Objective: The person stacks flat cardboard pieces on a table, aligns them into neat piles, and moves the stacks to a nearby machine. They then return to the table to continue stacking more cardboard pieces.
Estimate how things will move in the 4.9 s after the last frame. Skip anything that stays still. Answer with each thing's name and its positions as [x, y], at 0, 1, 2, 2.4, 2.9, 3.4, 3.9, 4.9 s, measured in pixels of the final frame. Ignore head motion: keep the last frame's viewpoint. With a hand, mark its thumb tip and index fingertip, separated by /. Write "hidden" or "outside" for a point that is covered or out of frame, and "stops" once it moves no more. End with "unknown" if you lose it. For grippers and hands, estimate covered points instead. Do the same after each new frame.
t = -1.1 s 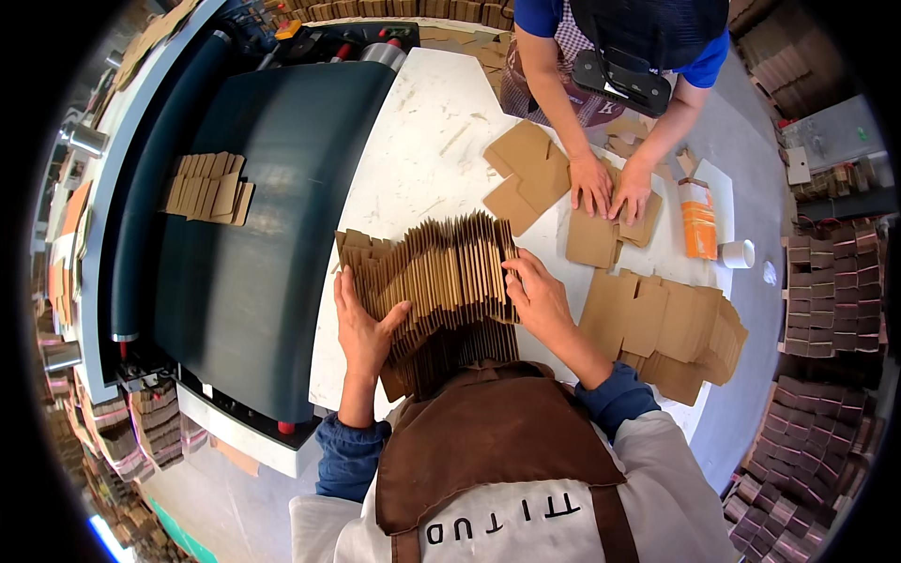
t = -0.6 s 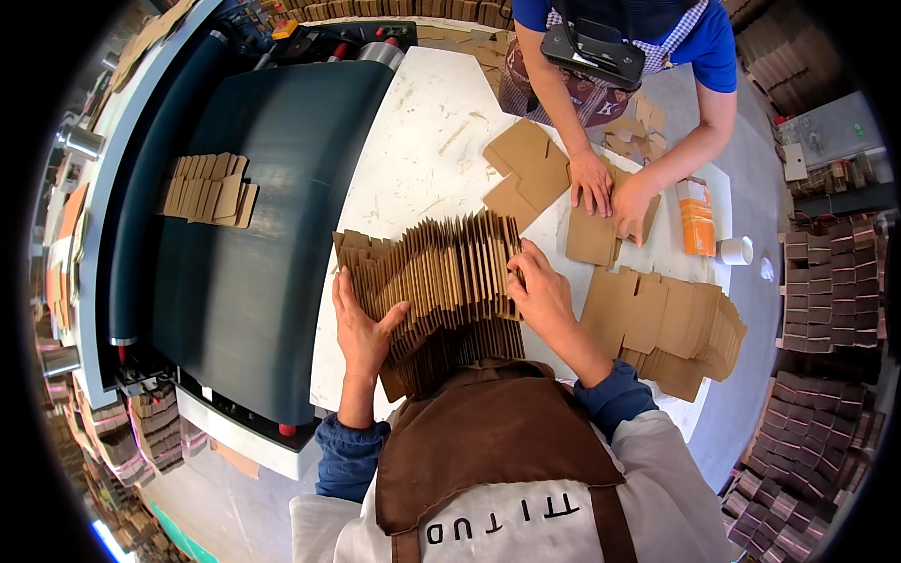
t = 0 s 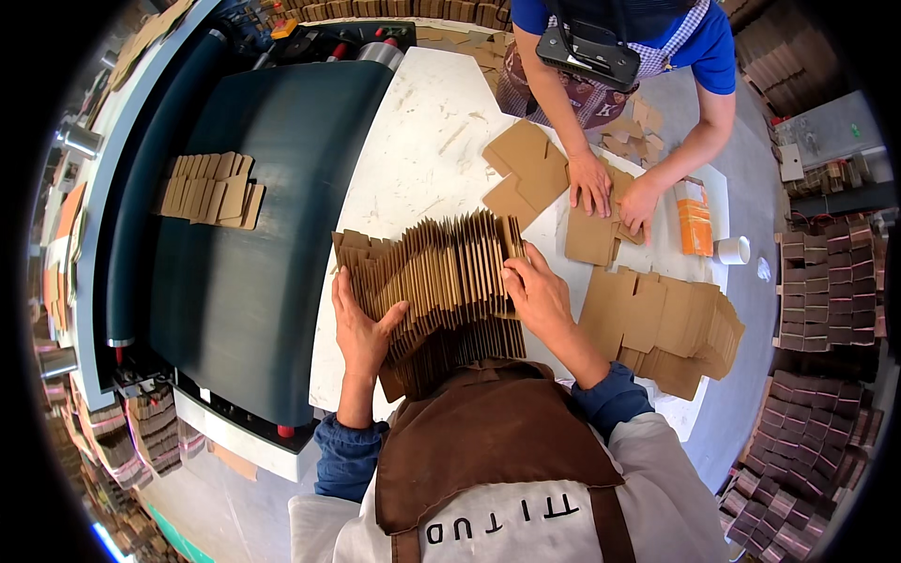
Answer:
stack of folded brown cardboard blanks: [427, 291] [429, 292] [440, 286] [435, 290] [433, 294] [438, 298] [446, 293] [689, 287]
small bunch of brown cardboard blanks: hidden hidden hidden [549, 292] [641, 319] hidden hidden hidden
right hand: [508, 274]/[509, 267] [495, 282]/[517, 259] [477, 297]/[487, 249] [572, 300]/[595, 258] [670, 320]/[699, 299] [483, 287]/[497, 261] [484, 290]/[489, 263] [731, 320]/[718, 303]

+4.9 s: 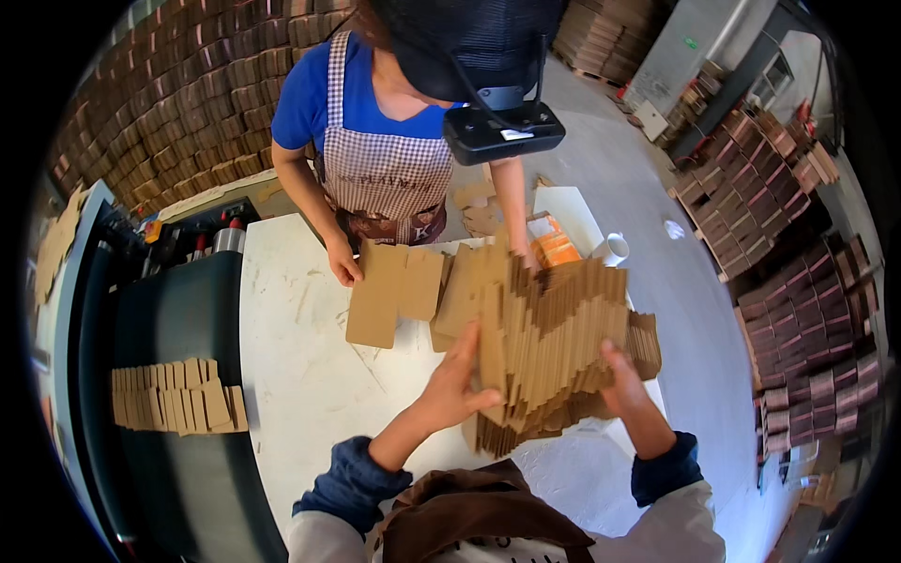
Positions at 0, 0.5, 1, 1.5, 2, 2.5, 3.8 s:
stack of folded brown cardboard blanks: [546, 338] [605, 224] [530, 239] [517, 260] [508, 265] stops
long stack of folded brown cardboard blanks: [636, 352] [636, 352] [636, 352] [636, 352] [637, 290] [598, 324] [399, 487]
left hand: [508, 401]/[473, 321] [605, 256]/[564, 208] [530, 247]/[497, 220] [507, 277]/[474, 250] [490, 388]/[465, 351] [510, 437]/[504, 381] [354, 453]/[370, 459]
right hand: [606, 341]/[590, 331] [663, 221]/[641, 219] [577, 212]/[561, 217] [577, 245]/[578, 244] [665, 334]/[654, 339] [608, 367]/[594, 353] [454, 383]/[452, 402]

